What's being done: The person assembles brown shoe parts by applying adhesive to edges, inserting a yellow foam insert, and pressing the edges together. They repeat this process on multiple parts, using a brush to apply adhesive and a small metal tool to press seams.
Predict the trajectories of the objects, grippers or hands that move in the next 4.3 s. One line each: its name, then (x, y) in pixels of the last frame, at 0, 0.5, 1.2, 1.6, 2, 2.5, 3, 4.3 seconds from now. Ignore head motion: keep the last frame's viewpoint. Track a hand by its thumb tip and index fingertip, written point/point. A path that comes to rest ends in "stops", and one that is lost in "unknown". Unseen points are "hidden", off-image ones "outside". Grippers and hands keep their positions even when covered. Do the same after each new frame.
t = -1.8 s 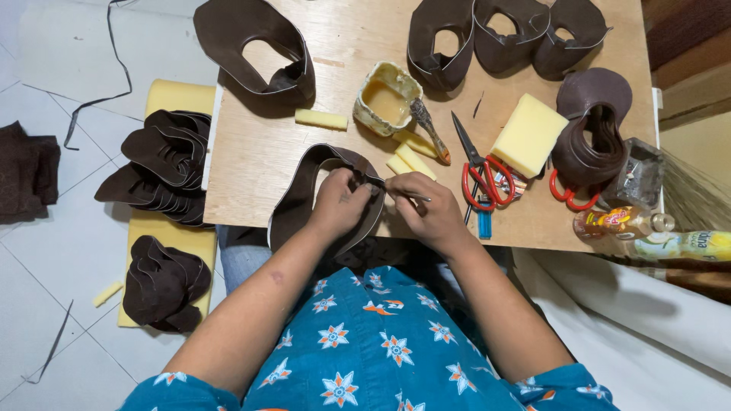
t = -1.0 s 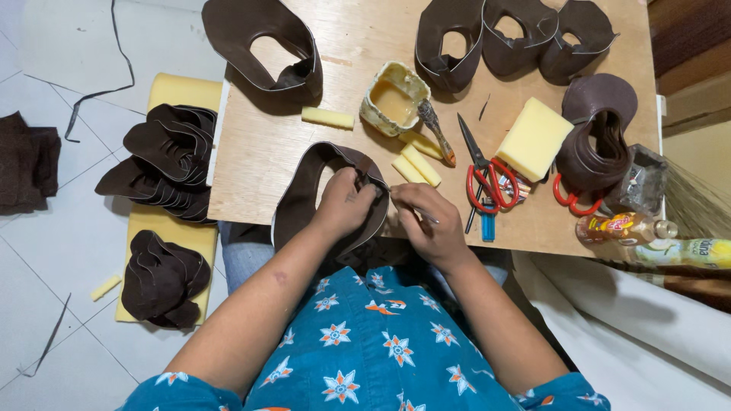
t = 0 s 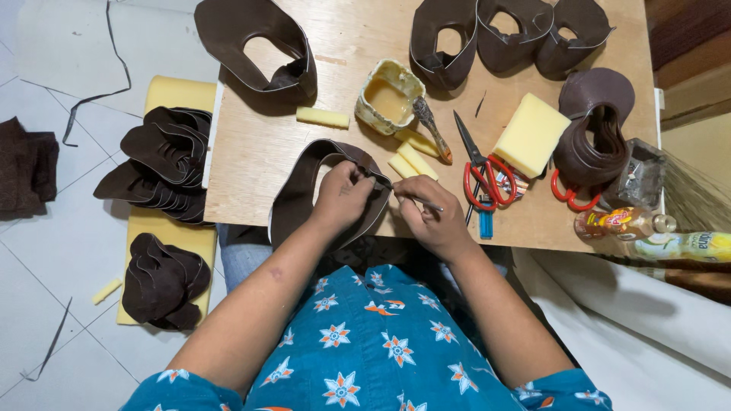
brown leather shoe upper: (311, 192) (311, 193) (313, 192) (313, 187) (313, 180) (357, 226) stops
thin metal tool: (411, 196) (409, 201) (397, 215) (411, 203) (424, 183) (419, 177) stops
left hand: (374, 180)/(368, 180) (372, 178)/(369, 178) (374, 179)/(370, 179) (382, 184)/(373, 184) (387, 164)/(392, 156) (362, 157)/(362, 159) stops
right hand: (404, 202)/(399, 190) (400, 203)/(397, 192) (388, 217)/(386, 203) (400, 204)/(397, 193) (412, 188)/(402, 180) (409, 185)/(401, 174) (407, 183)/(401, 172) (402, 183)/(396, 172)

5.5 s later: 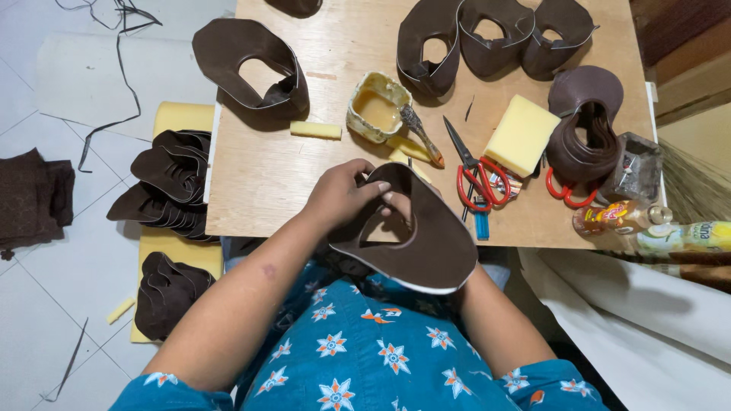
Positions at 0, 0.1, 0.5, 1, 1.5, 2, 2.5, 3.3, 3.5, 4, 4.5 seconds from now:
brown leather shoe upper: (411, 234) (405, 241) (412, 220) (425, 227) (416, 185) (378, 171) (385, 170) (367, 170) (358, 183) (379, 186) (372, 187)
thin metal tool: (410, 166) (407, 167) hidden hidden hidden hidden hidden (431, 162) stops
left hand: (383, 189)/(373, 182) (386, 191)/(372, 185) (382, 178)/(367, 191) (378, 198)/(381, 188) (360, 180)/(355, 168) (335, 155)/(341, 148) (347, 159)/(357, 154) (353, 169)/(348, 158) (358, 181)/(361, 177) (352, 186)/(356, 183) (351, 175)/(354, 167)
right hand: (393, 197)/(386, 191) (391, 195)/(382, 190) (392, 204)/(386, 186) (381, 236)/(388, 186) (420, 178)/(431, 152) (431, 170)/(438, 152) (383, 178)/(379, 166) (367, 178)/(360, 169) (368, 178)/(370, 165) (381, 183)/(374, 177) (398, 172)/(391, 164)

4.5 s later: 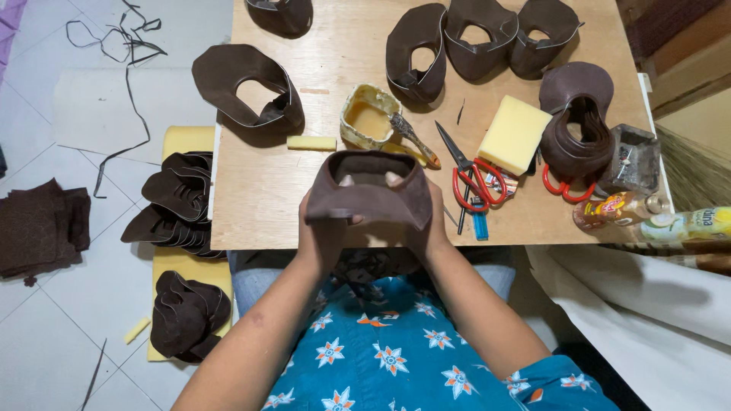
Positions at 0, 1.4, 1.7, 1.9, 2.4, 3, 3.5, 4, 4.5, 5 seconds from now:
brown leather shoe upper: (370, 194) (337, 174) (340, 185) (334, 169) (314, 164) (339, 204) (341, 199) (358, 184) (362, 180) (355, 158)
left hand: (349, 184)/(352, 177) (347, 190)/(362, 184) (332, 184)/(354, 177) (330, 188)/(353, 173) (355, 202)/(369, 201) (334, 191)/(351, 189) (342, 200)/(351, 188) (337, 192)/(360, 181) (347, 202)/(370, 191) (351, 217)/(354, 219)
right hand: (394, 178)/(387, 171) (375, 223)/(372, 195) (380, 208)/(374, 173) (372, 233)/(379, 206) (379, 235)/(377, 209) (390, 211)/(376, 200) (379, 238)/(374, 204) (359, 220)/(390, 143) (418, 181)/(392, 174) (380, 215)/(375, 192)

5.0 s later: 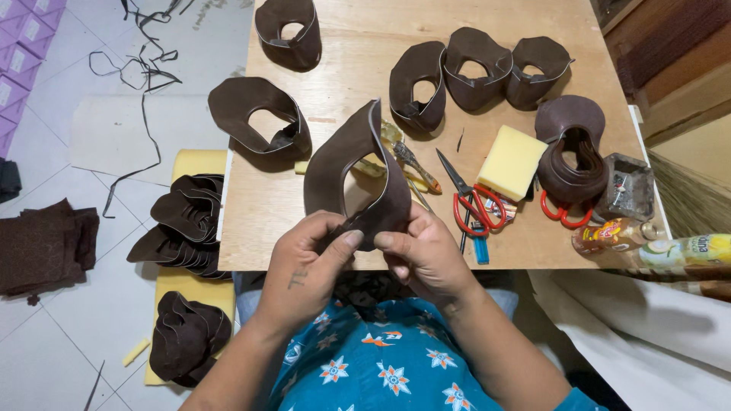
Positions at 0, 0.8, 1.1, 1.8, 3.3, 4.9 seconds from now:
brown leather shoe upper: (360, 183) (373, 197) (324, 205) (306, 155) (171, 393) (188, 297)
left hand: (355, 239)/(358, 242) (353, 258)/(354, 246) (311, 225)/(315, 211) (324, 228)/(302, 203) outside/(178, 401) (314, 212)/(308, 204)
right hand: (384, 238)/(378, 215) (415, 218)/(397, 206) (384, 252)/(373, 204) (346, 262)/(330, 242) (368, 272)/(350, 251) unknown

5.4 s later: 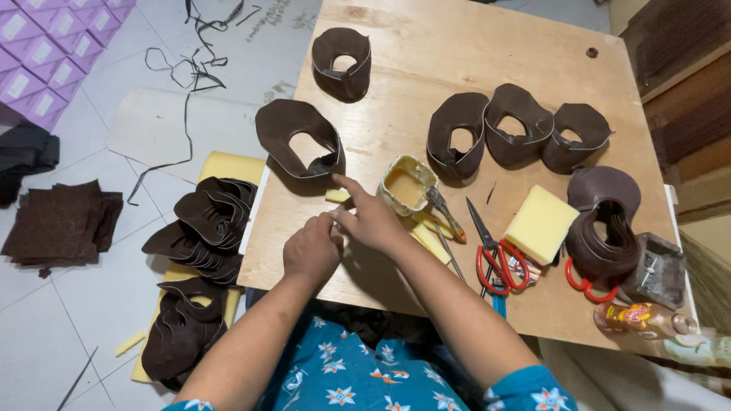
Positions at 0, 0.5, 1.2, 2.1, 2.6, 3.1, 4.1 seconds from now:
brown leather shoe upper: (302, 142) (273, 171) (347, 228) (324, 231) (340, 237) (340, 239) (290, 218)
red-handled scissors: (493, 251) (493, 251) (484, 243) (405, 303) (392, 303) (390, 302) (494, 258)
left hand: (336, 231)/(329, 228) (295, 200)/(297, 199) (340, 243)/(331, 218) (350, 230)/(333, 195) (353, 240)/(353, 218) (350, 241)/(347, 219) (343, 262)/(320, 248)
right hand: (337, 215)/(338, 179) (333, 232)/(332, 207) (481, 263)/(497, 254) (399, 334)/(399, 319) (388, 316)/(385, 317) (385, 315)/(382, 315) (490, 271)/(511, 268)

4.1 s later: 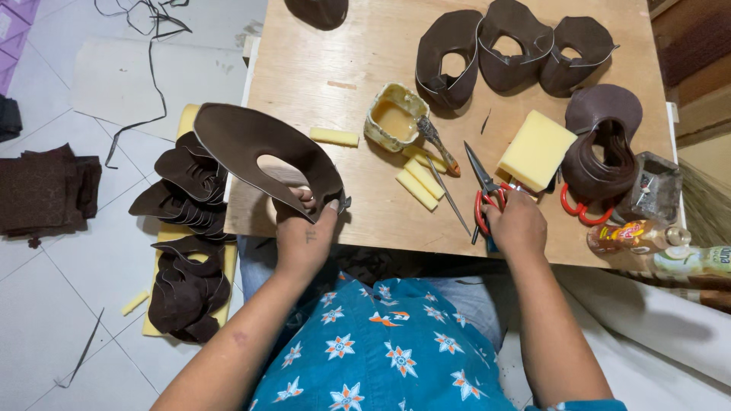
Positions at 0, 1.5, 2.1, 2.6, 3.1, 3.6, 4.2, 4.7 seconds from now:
brown leather shoe upper: (274, 160) (289, 214) (296, 210) stops
glue brush with orange handle: (439, 146) (439, 146) (437, 139) (447, 142) (433, 159) (427, 104) (441, 130) (350, 177)
left hand: (336, 206)/(311, 194) (343, 196)/(342, 187) (335, 198)/(326, 172) (337, 200)/(332, 174) (338, 199)/(332, 172) (336, 195)/(324, 166) stops
right hand: (485, 207)/(506, 202) (360, 206)/(354, 179) (442, 139)/(417, 151) (459, 131)/(437, 134) (435, 149)/(419, 148) (411, 112)/(422, 109) (434, 133)/(439, 123) (346, 185)/(348, 169)

